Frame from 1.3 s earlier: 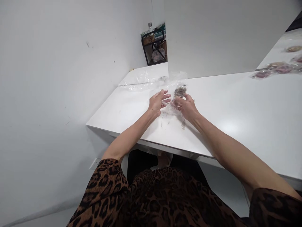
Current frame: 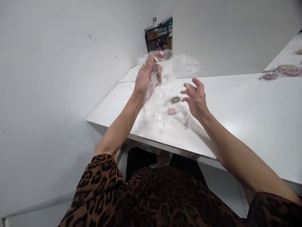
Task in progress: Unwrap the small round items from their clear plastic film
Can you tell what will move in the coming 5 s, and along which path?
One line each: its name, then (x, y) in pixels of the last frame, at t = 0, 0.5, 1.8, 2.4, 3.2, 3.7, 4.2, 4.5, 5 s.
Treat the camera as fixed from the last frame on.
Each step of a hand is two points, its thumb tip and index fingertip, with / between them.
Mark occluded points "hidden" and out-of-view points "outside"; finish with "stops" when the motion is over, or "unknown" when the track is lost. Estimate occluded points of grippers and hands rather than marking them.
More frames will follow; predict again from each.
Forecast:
clear plastic film: (163, 79) (163, 121) (147, 83) hidden hidden hidden hidden hidden hidden
brown patterned round item in a packet: (176, 100) (176, 100) (176, 100) (169, 95) (208, 105) hidden hidden hidden hidden
pink round item in a packet: (171, 112) (171, 112) (171, 112) (171, 112) (209, 110) hidden hidden hidden hidden
clear plastic film: (165, 81) (165, 81) (165, 81) (165, 81) (165, 81) (165, 81) (165, 81) (162, 85) (163, 98)
left hand: (151, 53)/(164, 54) (164, 107)/(158, 107) (161, 89)/(165, 90) (171, 97)/(168, 96) (189, 108)/(193, 104) (183, 107)/(187, 106) (176, 103)/(182, 101) (174, 101)/(178, 98) (170, 93)/(174, 95)
right hand: (183, 89)/(186, 84) (169, 102)/(169, 100) (181, 97)/(182, 98) (174, 105)/(174, 103) (204, 108)/(212, 110) (263, 58)/(280, 60) (175, 86)/(179, 80) (165, 87)/(168, 85) (177, 97)/(179, 95)

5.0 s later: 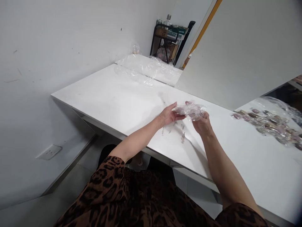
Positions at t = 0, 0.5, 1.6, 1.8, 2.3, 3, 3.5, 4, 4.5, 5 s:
clear plastic film: (190, 111) (184, 116) (184, 116) (182, 119) (197, 109) (208, 86) (190, 62) (146, 86) (144, 115) (139, 111)
purple round item in a packet: hidden hidden hidden (234, 126) (246, 133) (238, 145) (238, 145) (216, 144) (228, 144) (268, 116)
left hand: (179, 103)/(180, 106) (182, 107)/(179, 102) (177, 112)/(178, 109) (176, 107)/(174, 101) (206, 74)/(200, 77) (211, 37)/(215, 31) (189, 11)/outside (141, 37)/(137, 39) (140, 103)/(133, 99) (138, 106)/(132, 103)
right hand: (190, 111)/(190, 109) (189, 111)/(190, 109) (208, 105)/(194, 110) (194, 108)/(193, 111) (191, 108)/(190, 112) (187, 113)/(189, 112) (176, 121)/(177, 117) (173, 132)/(182, 130) (188, 135)/(192, 129) (253, 109)/(261, 111)

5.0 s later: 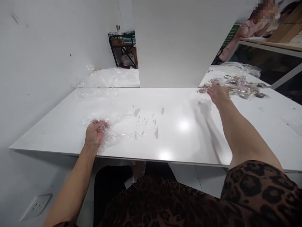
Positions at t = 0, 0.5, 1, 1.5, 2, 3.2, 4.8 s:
clear plastic film: (106, 127) (122, 128) (109, 142) (109, 139) (95, 165) (107, 86) hidden
clear plastic film: hidden hidden hidden hidden hidden (132, 88) (154, 112)
left hand: (104, 123)/(97, 122) (106, 116)/(100, 112) (57, 133)/(47, 112) (61, 139)/(40, 138) (97, 148)/(97, 152) (111, 86)/(108, 85) (144, 111)/(146, 111)
right hand: (206, 82)/(212, 82) (150, 125)/(151, 116) (137, 116)/(140, 112) (129, 108)/(133, 102) (99, 141)/(105, 128) (132, 134)/(129, 136) (160, 99)/(163, 103)

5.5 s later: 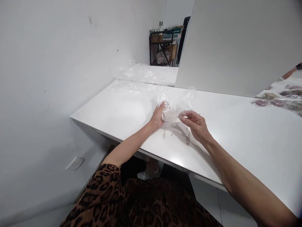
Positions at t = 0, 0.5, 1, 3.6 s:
clear plastic film: (173, 112) (166, 127) (168, 130) (135, 128)
right hand: (180, 119)/(180, 117) (181, 115)/(178, 113) (178, 115)/(182, 117) (180, 115)/(190, 115)

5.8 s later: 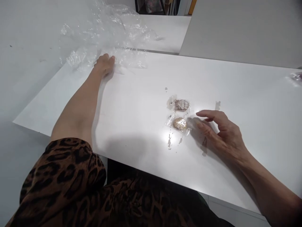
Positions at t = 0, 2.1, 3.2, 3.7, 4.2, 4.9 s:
speckled brown item in a packet: (182, 105) outside hidden hidden hidden hidden
golden round item in a packet: (180, 124) outside hidden hidden hidden hidden
right hand: (198, 123)/(196, 116) outside (271, 92)/(269, 93) unknown

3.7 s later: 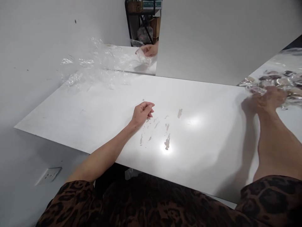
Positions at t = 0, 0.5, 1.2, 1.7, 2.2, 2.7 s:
clear plastic film bundle: hidden (139, 80) (137, 80) (142, 115) (141, 129) (139, 125)
left hand: (151, 106)/(153, 107) (135, 100)/(137, 98) (129, 97)/(130, 93) (150, 102)/(153, 102) (146, 102)/(153, 108) (149, 107)/(150, 94)

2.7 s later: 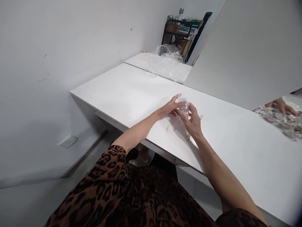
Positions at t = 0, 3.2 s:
clear plastic film bundle: (184, 109) (193, 109)
left hand: (188, 101)/(183, 95) (178, 92)/(178, 97)
right hand: (181, 111)/(184, 103) (197, 101)/(196, 106)

